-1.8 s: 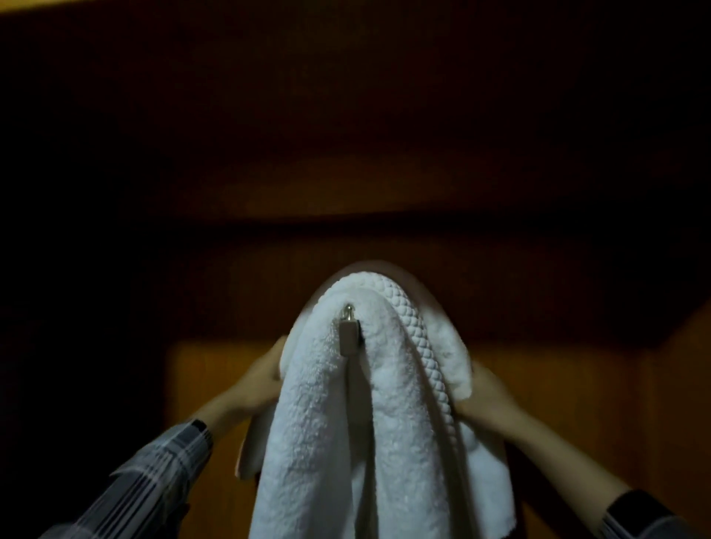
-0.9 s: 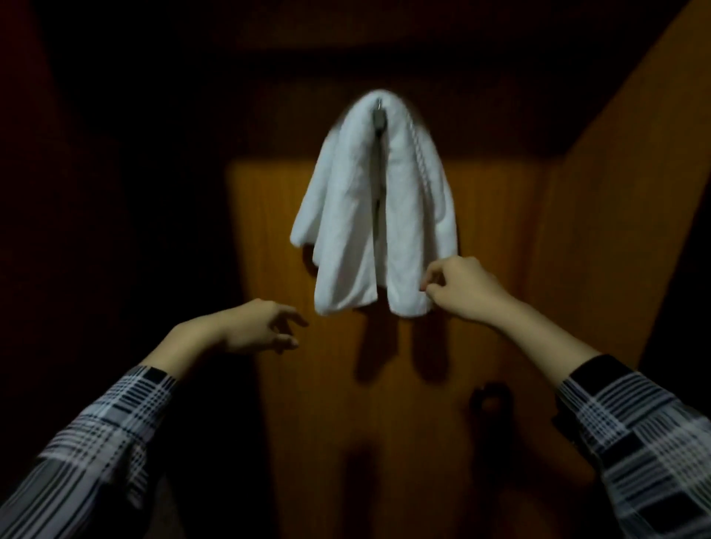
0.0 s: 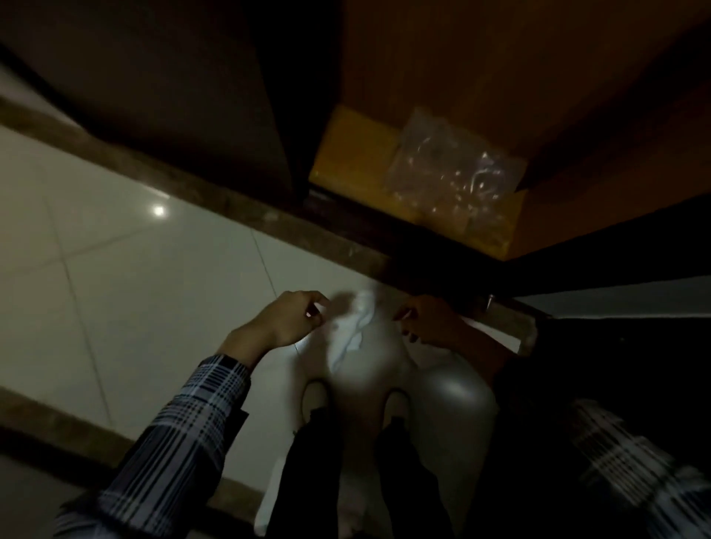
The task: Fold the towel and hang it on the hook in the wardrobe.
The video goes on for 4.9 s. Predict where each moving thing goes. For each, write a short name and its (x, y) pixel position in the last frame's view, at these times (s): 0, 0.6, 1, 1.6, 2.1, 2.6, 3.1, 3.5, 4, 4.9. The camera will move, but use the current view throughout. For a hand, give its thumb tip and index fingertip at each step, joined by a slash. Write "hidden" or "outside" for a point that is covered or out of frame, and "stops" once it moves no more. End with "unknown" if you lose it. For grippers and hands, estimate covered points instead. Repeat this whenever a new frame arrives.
white washcloth with red flower: (350, 328) (350, 328) (352, 335) (359, 353) hidden hidden hidden hidden hidden hidden
left hand: (320, 316)/(328, 307) (334, 353)/(327, 346) (337, 357)/(333, 363) (355, 337)/(364, 328) (301, 318)/(297, 311) unknown
right hand: (406, 324)/(402, 321) (373, 350)/(369, 352) (367, 364)/(363, 363) (354, 331)/(349, 317) (352, 305)/(366, 302) unknown

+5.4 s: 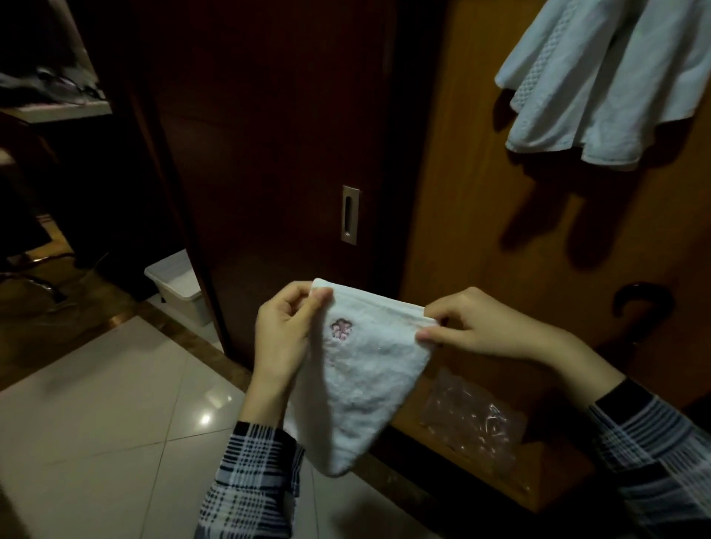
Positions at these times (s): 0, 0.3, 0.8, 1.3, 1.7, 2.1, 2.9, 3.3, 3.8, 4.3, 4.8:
white washcloth with red flower: (355, 372) (389, 365) (404, 409) (411, 398) (440, 425) (439, 398) (483, 418) (477, 388) (441, 346) (377, 368) (374, 356)
left hand: (327, 286)/(337, 292) (338, 300)/(347, 306) (371, 298)/(377, 308) (401, 315)/(408, 319) (420, 318)/(432, 324) (449, 326)/(447, 318) (508, 379)/(494, 305) (499, 356)/(497, 337) (427, 289)/(440, 286) (330, 324)/(339, 324) (323, 311)/(331, 307)
right hand: (411, 333)/(435, 345) (428, 321)/(456, 331) (465, 381)/(424, 369) (430, 390)/(438, 388) (436, 334)/(453, 327) (448, 317)/(458, 312) (473, 301)/(468, 293) (468, 282)/(466, 274) (474, 367)/(434, 360) (451, 393)/(431, 393) (454, 418)/(454, 397)

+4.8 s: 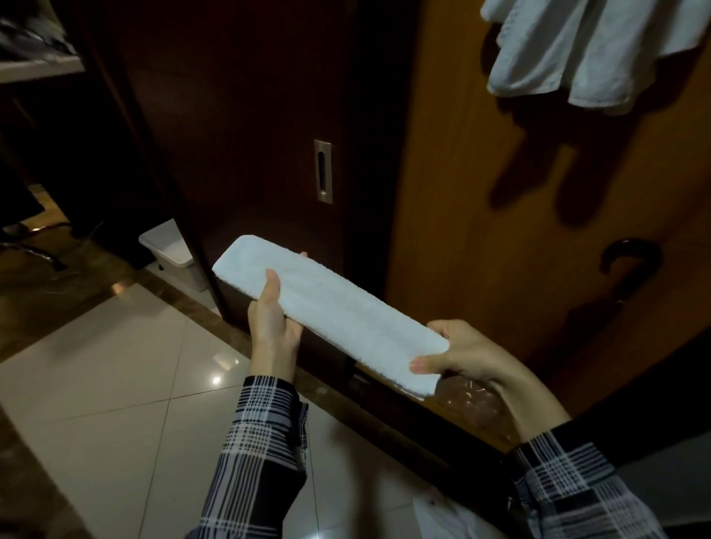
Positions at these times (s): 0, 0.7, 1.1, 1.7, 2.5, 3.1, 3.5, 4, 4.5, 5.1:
white washcloth with red flower: (331, 311) (411, 296) (414, 312) (431, 291) (557, 151) outside outside outside outside outside
left hand: (278, 268)/(289, 263) (421, 263)/(417, 251) (424, 267)/(424, 257) (393, 268)/(326, 234) (515, 155)/(528, 153) outside outside outside outside outside
right hand: (407, 369)/(412, 350) (393, 342)/(390, 309) (398, 410)/(396, 385) (439, 305)/(465, 316) (599, 165)/(582, 149) outside outside outside outside outside

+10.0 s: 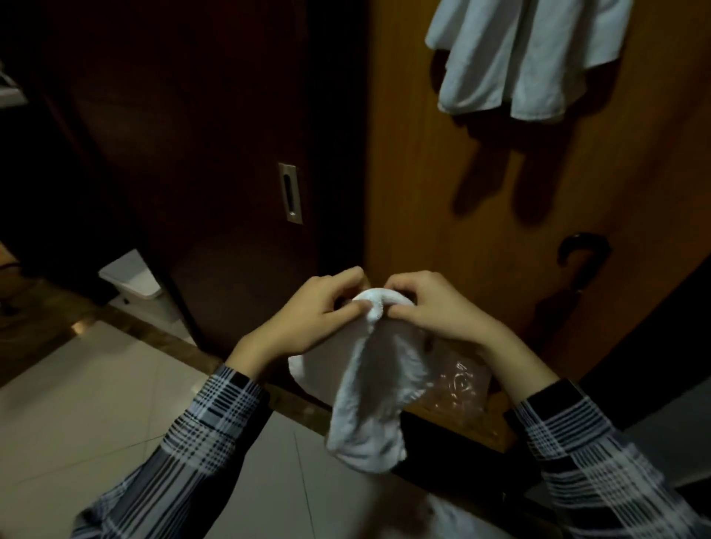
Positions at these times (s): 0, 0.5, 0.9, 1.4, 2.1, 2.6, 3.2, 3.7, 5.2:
white washcloth with dark flower: (367, 378) (387, 359) (378, 375) (340, 358) (322, 406) (356, 451) (352, 483) (335, 486) (341, 482)
left hand: (376, 298)/(366, 302) (335, 329)/(297, 325) (293, 316)/(268, 318) (225, 277)/(240, 296) (290, 298)/(310, 285) (306, 337)/(357, 335) (330, 375)/(354, 361) (286, 401)/(306, 387) (323, 377)/(332, 368)
right hand: (379, 310)/(379, 305) (389, 293)/(396, 293) (395, 287)/(431, 301) (390, 302)/(423, 309) (329, 331)/(318, 315) (329, 354)/(339, 352) (330, 397)/(345, 384) (369, 398)/(384, 390) (343, 399)/(350, 395)

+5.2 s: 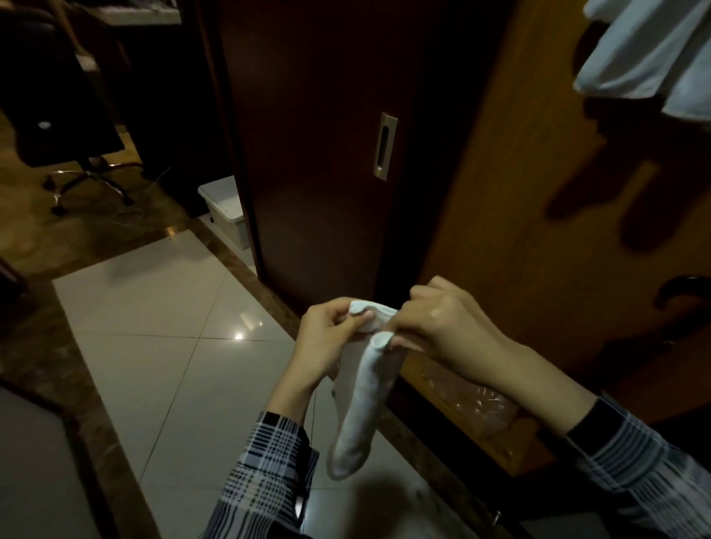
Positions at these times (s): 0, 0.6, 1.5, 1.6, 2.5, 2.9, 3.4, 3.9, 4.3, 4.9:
white washcloth with dark flower: (364, 389) (386, 361) (407, 354) (409, 353) (361, 329) (356, 318) (471, 247) outside outside outside
left hand: (371, 309)/(380, 305) (402, 328)/(406, 308) (430, 322)/(437, 301) (430, 316)/(436, 304) (341, 263)/(338, 259) (324, 271)/(316, 263) (388, 242)/(406, 211) (532, 24)/(566, 1) outside outside
right hand: (384, 329)/(391, 331) (395, 310)/(409, 311) (404, 253)/(397, 252) (412, 261)/(389, 269) (393, 398)/(387, 385) (413, 386)/(424, 368) (594, 291)/(592, 265) outside outside outside

